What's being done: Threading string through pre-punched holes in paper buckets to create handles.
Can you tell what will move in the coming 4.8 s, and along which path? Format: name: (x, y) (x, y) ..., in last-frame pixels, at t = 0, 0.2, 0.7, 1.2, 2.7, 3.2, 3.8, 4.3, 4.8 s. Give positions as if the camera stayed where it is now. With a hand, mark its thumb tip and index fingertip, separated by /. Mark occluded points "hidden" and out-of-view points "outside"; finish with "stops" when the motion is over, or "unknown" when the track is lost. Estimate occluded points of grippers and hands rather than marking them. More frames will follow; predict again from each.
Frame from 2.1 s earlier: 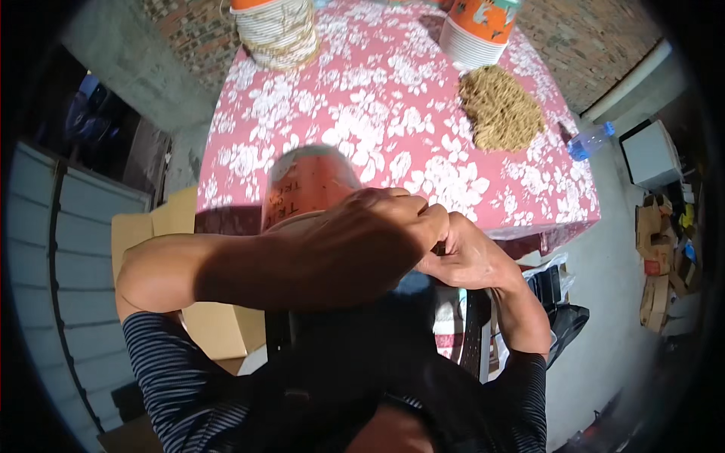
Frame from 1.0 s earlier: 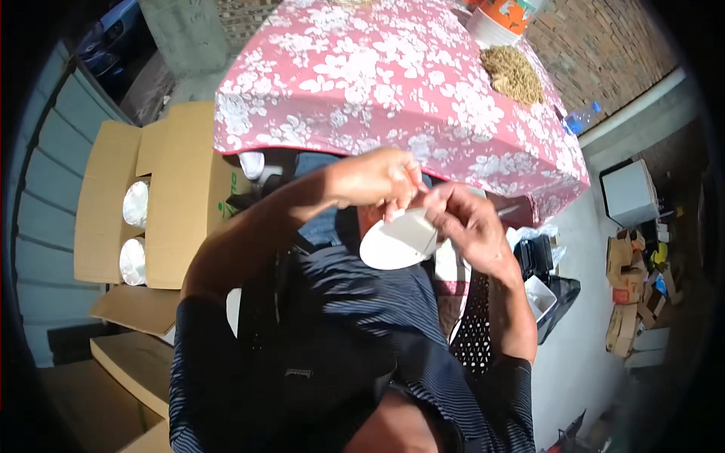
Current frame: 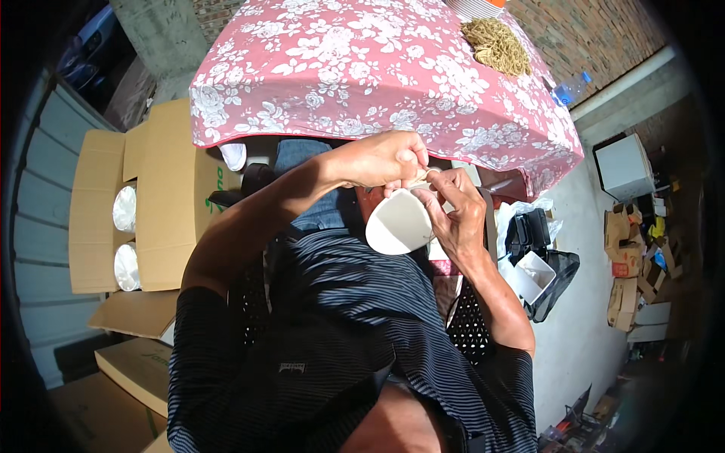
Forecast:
orange Halloween paper bucket: (394, 217) (398, 220) (403, 215) (402, 222) (406, 232) (409, 233) (409, 232) (408, 229) (409, 224)
piece of twine: (424, 177) (425, 181) (428, 183) (426, 178) (435, 192) (422, 189) (424, 190) (427, 189) (427, 183)
left hand: (415, 171)/(423, 168) (419, 179)/(424, 172) (415, 184)/(423, 173) (411, 163)/(412, 151) (424, 188)/(426, 180) (420, 181)/(420, 174) (417, 186)/(414, 188) (424, 186)/(422, 197) (423, 171)/(422, 168)
right hand: (421, 193)/(425, 174) (421, 193)/(424, 186) (429, 193)/(430, 189) (431, 184)/(426, 188) (428, 196)/(425, 195) (430, 197)/(434, 191) stops

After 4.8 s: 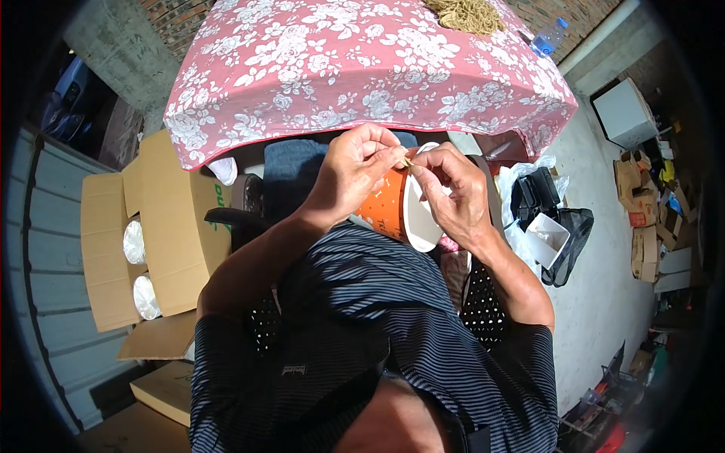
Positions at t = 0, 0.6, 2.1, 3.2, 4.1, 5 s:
left hand: (399, 150)/(399, 147) (398, 153)/(398, 149) (409, 163)/(411, 157) (397, 153)/(397, 155) (401, 165)/(400, 161) (392, 153)/(386, 140)

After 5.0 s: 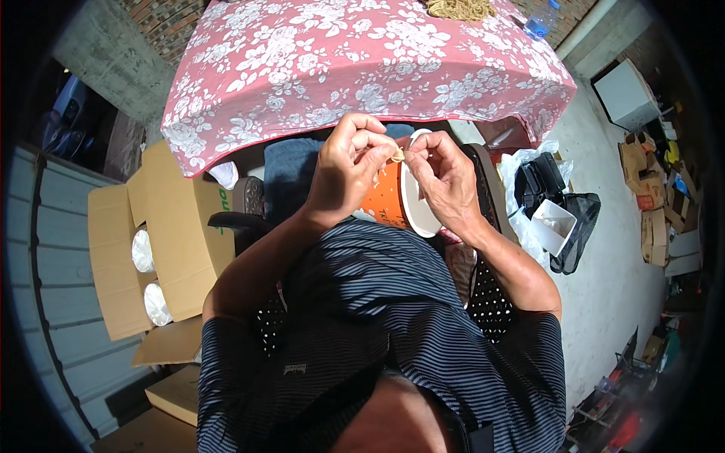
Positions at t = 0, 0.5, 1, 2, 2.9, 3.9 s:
orange Halloween paper bucket: (395, 196) (397, 192) (397, 190) (392, 186) (421, 196) (418, 191)
piece of twine: (398, 155) (401, 156) (402, 156) (398, 149) (411, 154) (426, 154)
left hand: (386, 146)/(379, 133) (393, 149)/(381, 131) (391, 154)/(384, 133) (376, 141)/(381, 126) (398, 169)/(400, 155) (384, 155)/(388, 148)
right hand: (411, 156)/(411, 155) (407, 161)/(408, 154) (415, 159)/(414, 155) (428, 138)/(421, 154) (424, 149)/(416, 159) (464, 152)/(466, 164)

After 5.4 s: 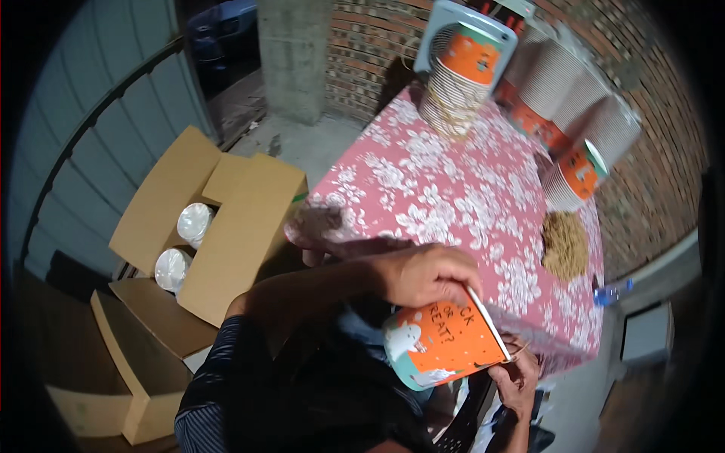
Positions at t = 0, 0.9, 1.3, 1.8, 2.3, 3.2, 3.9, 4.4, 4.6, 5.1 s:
orange Halloween paper bucket: (445, 340) (471, 42) (477, 56) (463, 55) stops
orange Halloween paper bucket: (582, 170) (582, 170) (574, 168) (581, 172) (568, 140) (501, 207) (523, 218) stops
piece of twine: hidden hidden hidden hidden hidden hidden hidden (551, 294) (524, 307) (479, 319)
short stack of orange paper buckets: (565, 188) (565, 188) (565, 188) (565, 188) (550, 184) (561, 171) stops
left hand: (463, 307)/(474, 298) (488, 23)/(488, 11) (483, 42)/(490, 30) (547, 172)/(551, 158) (543, 171)/(551, 154) (511, 218)/(516, 200) (516, 285)/(534, 273) (510, 313)/(516, 305) (515, 310)/(513, 311) (517, 292)/(516, 291)
right hand: (488, 365)/(494, 356) (496, 70)/(487, 76) (578, 140)/(581, 135) (593, 153)/(594, 154) (584, 126)/(587, 123) (508, 256)/(502, 256) (552, 280)/(555, 282) (542, 310)/(545, 309) (513, 321)/(517, 319) (443, 357)/(444, 356)

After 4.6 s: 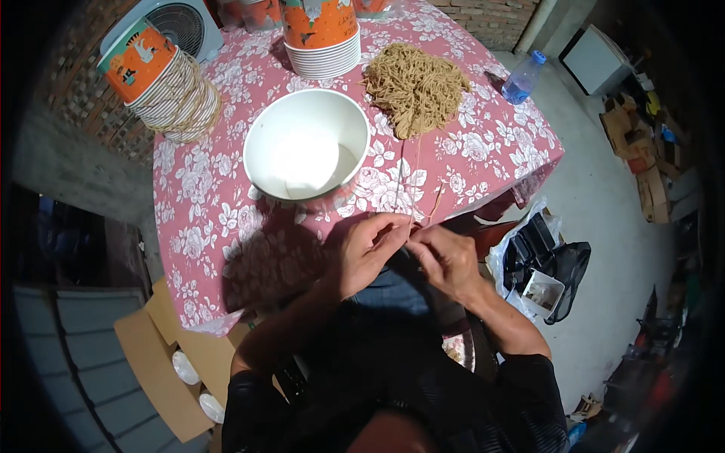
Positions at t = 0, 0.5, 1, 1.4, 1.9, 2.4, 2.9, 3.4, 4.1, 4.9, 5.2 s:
orange Halloween paper bucket: (307, 147) (307, 147) (307, 147) (307, 147) (307, 147) (299, 145) (301, 186) (282, 163) (283, 165) (291, 167) (294, 165)
piece of twine: (415, 215) (379, 269) (402, 277) (391, 246) (402, 231) (391, 205) (321, 199) (331, 219) (326, 223) (340, 221) (332, 218)
left hand: (404, 232)/(409, 226) (381, 226)/(387, 213) (386, 244)/(374, 208) (387, 251)/(375, 215) (382, 257)/(369, 220) (332, 185)/(329, 168) (275, 185)/(272, 167) (285, 198)/(277, 193) (293, 210)/(288, 204) (314, 222)/(310, 207) (323, 209)/(325, 201)
right hand: (415, 243)/(417, 237) (388, 315)/(390, 313) (429, 324)/(426, 320) (394, 258)/(389, 243) (403, 236)/(398, 234) (392, 202)/(399, 179) (323, 192)/(332, 174) (328, 198)/(337, 186) (328, 197)/(341, 180) (341, 205)/(339, 177) (342, 209)/(343, 196)

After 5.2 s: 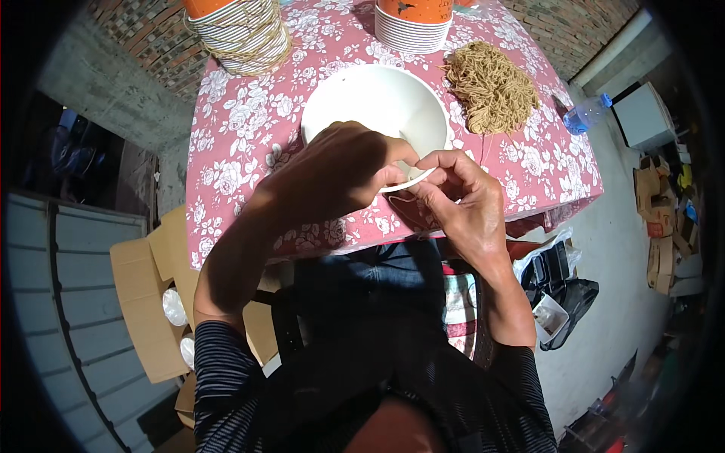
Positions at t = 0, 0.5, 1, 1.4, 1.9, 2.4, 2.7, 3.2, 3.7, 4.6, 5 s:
orange Halloween paper bucket: (375, 123) (368, 121) (380, 129) (371, 128) (369, 126) (372, 133) (371, 128) (371, 144) (361, 133) (361, 138) (363, 146)
piece of twine: (404, 187) (406, 180) (416, 160) (421, 158) (427, 158) (416, 164) (414, 163) (409, 156) (415, 168) (427, 159) (400, 143)
left hand: (400, 175)/(401, 169) (394, 166)/(389, 167) (404, 148)/(406, 150) (418, 169)/(405, 160) (410, 167)/(409, 159) (406, 137)/(405, 137) (410, 170)/(402, 162) (402, 104)/(395, 115) (409, 163)/(402, 157) (412, 167)/(411, 136) (400, 102)/(390, 80)
right hand: (417, 181)/(421, 168) (415, 190)/(420, 167) (415, 179)/(405, 177) (419, 174)/(409, 179) (412, 175)/(405, 180) (409, 178)/(403, 181) (410, 176)/(403, 178) (408, 181)/(401, 188) (405, 179)/(398, 187) (407, 177)/(398, 181) (402, 181)/(395, 186)

